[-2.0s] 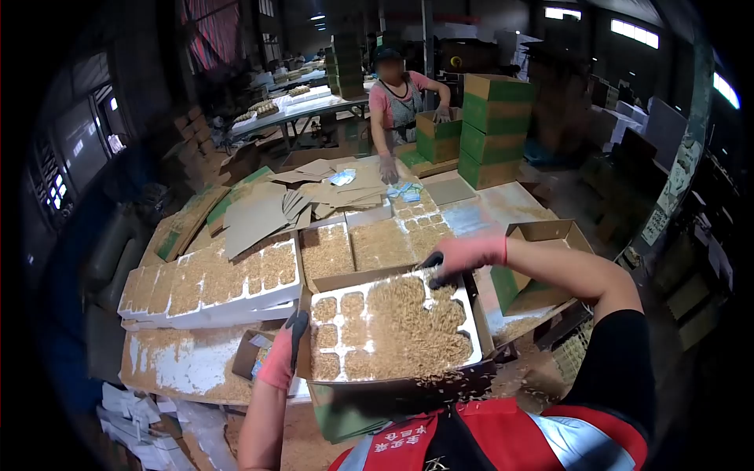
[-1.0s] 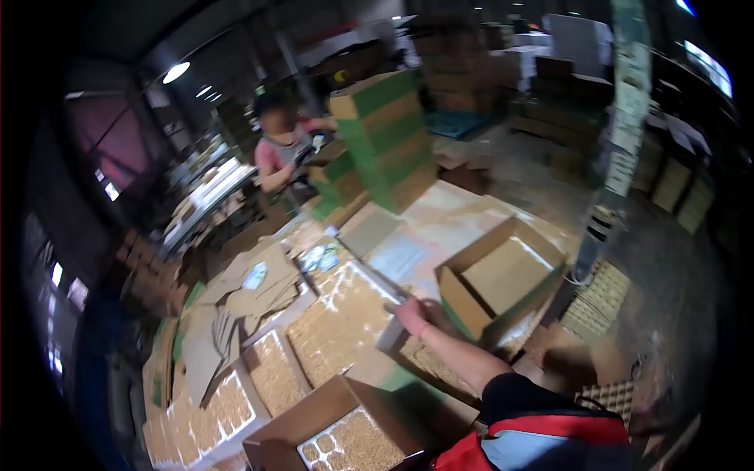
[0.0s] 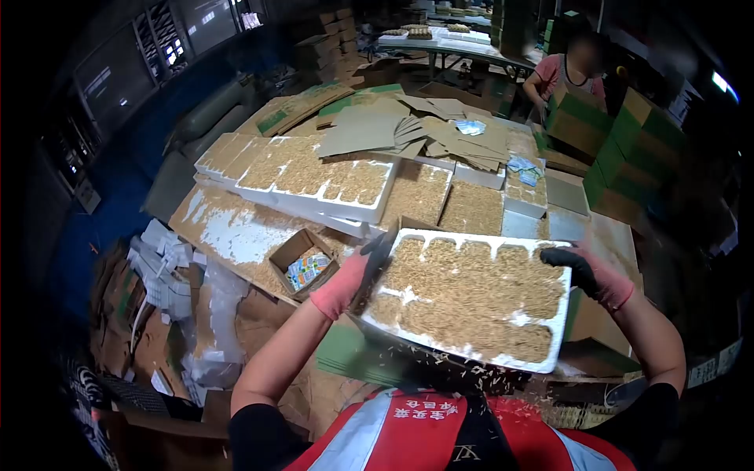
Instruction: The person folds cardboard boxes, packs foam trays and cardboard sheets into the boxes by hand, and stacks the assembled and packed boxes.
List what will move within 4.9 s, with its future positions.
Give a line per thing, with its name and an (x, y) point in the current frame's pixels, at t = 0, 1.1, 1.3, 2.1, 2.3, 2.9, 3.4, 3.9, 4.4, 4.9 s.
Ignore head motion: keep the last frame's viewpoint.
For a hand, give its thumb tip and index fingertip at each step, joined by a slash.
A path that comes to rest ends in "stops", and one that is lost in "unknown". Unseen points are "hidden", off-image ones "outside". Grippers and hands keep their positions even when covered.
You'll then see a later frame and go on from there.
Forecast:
green and brown cardboard box: (412, 351) (439, 320) (439, 320) (437, 314) (435, 312) (662, 296) (645, 305) stops
green and brown cardboard box: hidden hidden hidden hidden hidden (556, 344) (556, 344) (426, 327) (461, 322) (521, 336)
white foam tray with husks: (469, 297) (484, 333) (484, 333) hidden hidden hidden hidden hidden hidden hidden
cardboard sheet: (357, 133) (427, 230) (437, 309) (655, 303) stops
left hand: (390, 243)/(396, 246) (431, 310)/(445, 305) (472, 357)/(487, 354) (401, 301)/(393, 267) (387, 282)/(398, 286) (644, 272)/(648, 280) (625, 292)/(616, 286) (332, 330)/(324, 326) (429, 300)/(460, 261) (450, 345)/(482, 323)
right hand: (546, 255)/(534, 259) (551, 301)/(560, 276) (524, 304)/(527, 281) (505, 316)/(510, 305) (503, 322)/(501, 310) (689, 318)/(679, 313) (713, 335)/(714, 323) (469, 385)/(510, 360) (521, 336)/(532, 278) (486, 260)/(465, 185)

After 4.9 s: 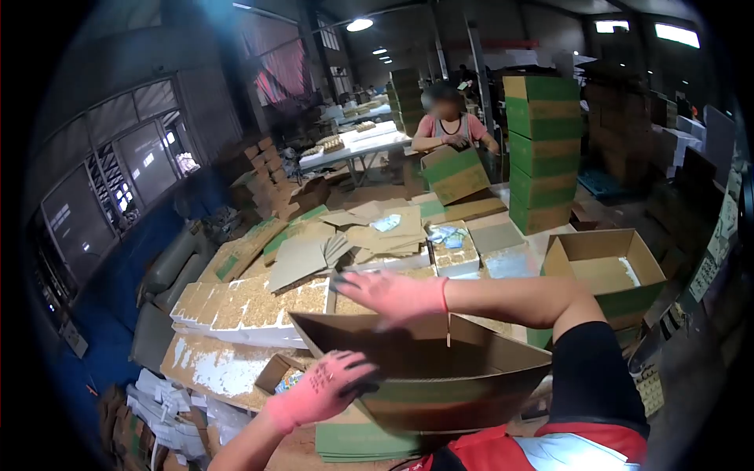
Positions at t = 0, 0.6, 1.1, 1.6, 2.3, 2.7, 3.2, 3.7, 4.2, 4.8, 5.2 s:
green and brown cardboard box: (418, 371) (422, 354) (384, 402) (392, 363) (360, 371) (322, 367) (344, 373) (339, 371) (342, 384) (350, 376) (342, 371)
white foam tray with husks: (300, 300) (300, 300) (300, 300) (300, 300) (300, 300) (300, 300) (300, 300) (304, 300) (349, 297) (337, 369) (334, 372)
left hand: (362, 391)/(374, 369) (306, 349)/(319, 351) (307, 399)/(304, 362) (369, 376)/(367, 372) (368, 394)/(369, 358) (315, 412)/(317, 400) (289, 384)/(280, 364) (284, 384)/(278, 368) (292, 349)/(304, 344) (296, 359)/(302, 355) (281, 373)/(282, 365)
right hand: (382, 329)/(343, 285) (456, 313)/(482, 252) (406, 348)/(411, 337) (401, 376)/(447, 370) (455, 305)/(460, 290) (322, 364)/(335, 346) (296, 313)/(300, 312) (315, 304)/(314, 310) (401, 290)/(400, 290) (358, 378)/(345, 353) (321, 351)/(313, 344)

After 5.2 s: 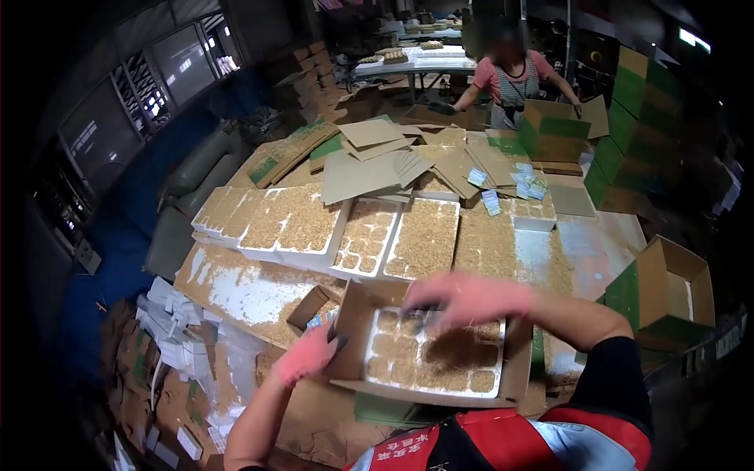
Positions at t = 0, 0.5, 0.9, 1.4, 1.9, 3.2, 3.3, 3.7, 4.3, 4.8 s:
green and brown cardboard box: (430, 344) (418, 352) (438, 344) (439, 350) (441, 318) (459, 320) (462, 321) (548, 281) (662, 257) (689, 262)
white foam tray with husks: (424, 239) (420, 231) (515, 204) (452, 328) (425, 318) hidden hidden hidden hidden hidden
cardboard sheet: (359, 174) (359, 174) (359, 174) (359, 174) (360, 176) (460, 329) (460, 329) (460, 329) (460, 329) hidden
left hand: (344, 338)/(342, 322) (333, 367)/(328, 351) (368, 305)/(377, 302) (383, 288)/(396, 290) (345, 195)/(346, 182) (420, 322)/(420, 282) (412, 312)/(416, 298) (475, 257)/(491, 252) (702, 244)/(692, 250) (668, 289)/(663, 263)
right hand: (426, 328)/(410, 314) (442, 244)/(445, 246) (585, 217)/(572, 213) (511, 304)/(505, 288) (457, 346)/(469, 326) (510, 337)/(519, 322) (532, 346)/(525, 338) (634, 284)/(625, 266) (723, 279)/(721, 269) unknown

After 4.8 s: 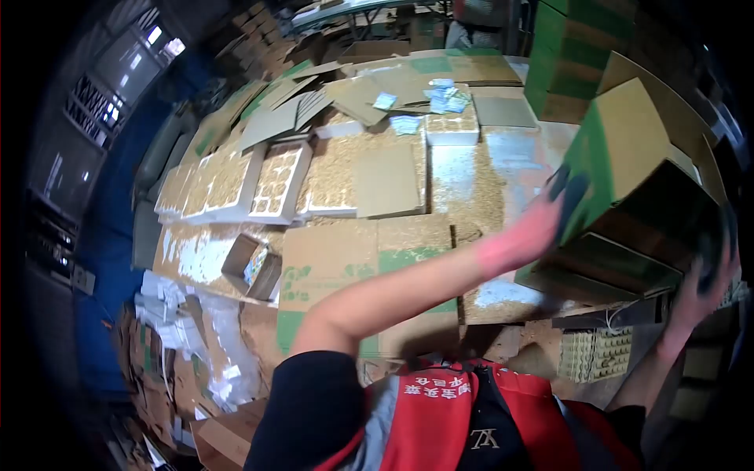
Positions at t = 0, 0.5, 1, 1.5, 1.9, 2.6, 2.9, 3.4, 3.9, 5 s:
green and brown cardboard box: (642, 177) (656, 170) stops
green and brown cardboard box: (368, 283) (374, 280) (376, 215) (355, 261) (337, 249) (323, 262) (336, 264) (342, 261) (333, 272) (301, 272)
white foam tray with husks: (232, 183) (232, 183) (232, 183) (232, 183) (232, 183) (232, 183) (232, 183) (232, 183) (232, 183) (328, 267)
left hand: (577, 206)/(571, 167) (255, 313)/(255, 308) (313, 202)/(296, 166) (330, 296)/(329, 256) (199, 303)/(204, 293) (231, 271)/(232, 228) (259, 284)/(257, 237) (241, 290)/(251, 284) (229, 281)/(230, 257) (234, 235)/(251, 227)
right hand: (707, 247)/(726, 220) (433, 325)/(471, 288) (470, 278)/(472, 255) (323, 230)/(302, 185) (373, 195)/(364, 174) (319, 221)/(336, 187) (401, 261)/(420, 241) (255, 310)/(235, 285) (232, 181)/(245, 189) (321, 241)/(330, 224)

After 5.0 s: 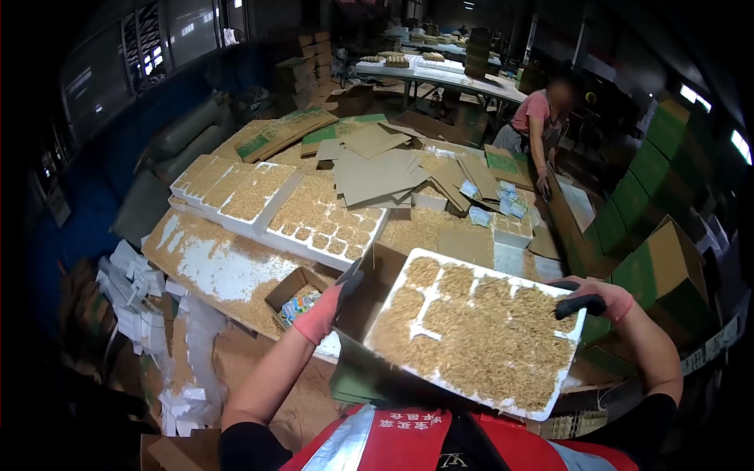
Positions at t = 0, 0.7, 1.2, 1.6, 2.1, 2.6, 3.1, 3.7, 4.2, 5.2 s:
green and brown cardboard box: (383, 330) (440, 322) (426, 324) (431, 324) (423, 356) (440, 321) (436, 329) (436, 329) (436, 329) (441, 319)
white foam tray with husks: (477, 332) (433, 332) (433, 332) (433, 332) hidden hidden hidden hidden hidden hidden
white foam tray with husks: (351, 233) (351, 233) (354, 222) (452, 213) (428, 310) (436, 329) (410, 338) (410, 338) (410, 338) hidden
cardboard sheet: (465, 245) (465, 245) (465, 245) (465, 245) (465, 245) (465, 245) (468, 254) (449, 318) (454, 330) hidden
small colorful card: hidden hidden hidden hidden hidden hidden hidden (306, 303) (445, 330) hidden
left hand: (356, 276)/(367, 272) (367, 318)/(366, 295) (360, 308)/(356, 284) (370, 282)/(374, 265) (362, 271)/(372, 268) (379, 286)/(385, 278) (314, 309)/(316, 302) (311, 300)/(304, 297) (415, 330)/(427, 328) (351, 280)/(367, 265)
right hand: (558, 307)/(540, 296) (365, 222)/(372, 228) (364, 218)/(360, 230) (515, 214)/(502, 216) (513, 298)/(496, 294) (434, 340)/(434, 318) (477, 270)/(488, 265) (473, 368)/(471, 365) (491, 351)/(485, 332) (502, 339)/(499, 324)

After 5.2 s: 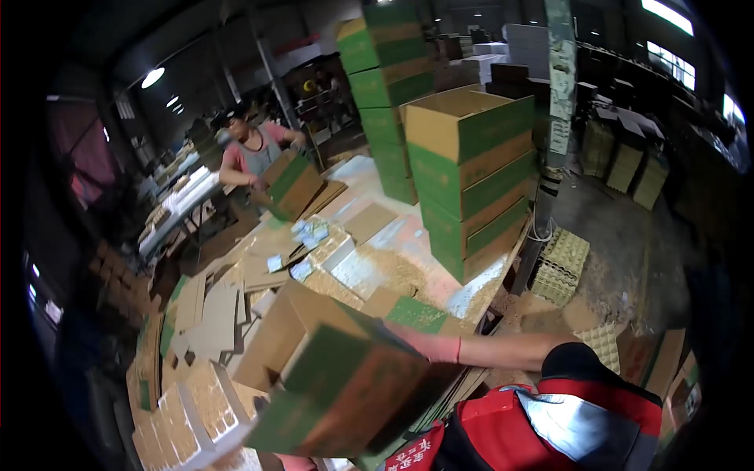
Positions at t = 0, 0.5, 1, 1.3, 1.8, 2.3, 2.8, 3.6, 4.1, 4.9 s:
green and brown cardboard box: (336, 377) (455, 48) (494, 63) (437, 106) stops
green and brown cardboard box: hidden (419, 335) (419, 335) (419, 335) (384, 375) (336, 347) (375, 335) (348, 382) (319, 389) (349, 386)
left hand: (265, 420)/(262, 401) (373, 71)/(363, 69) (438, 79)/(429, 77) (444, 152)/(423, 124) (362, 450)/(355, 455) (310, 347)/(281, 325) (351, 403)/(351, 392) (306, 390)/(257, 380) (341, 450)/(328, 439) (307, 432)/(288, 421)
right hand: (385, 337)/(373, 330) (494, 42)/(480, 51) (526, 122)/(523, 115) (525, 178)/(521, 165) (457, 327)/(454, 315) (415, 257)/(406, 229) (318, 282)/(292, 280) (313, 322)/(297, 299) (346, 358)/(330, 334) (339, 303)/(354, 288)

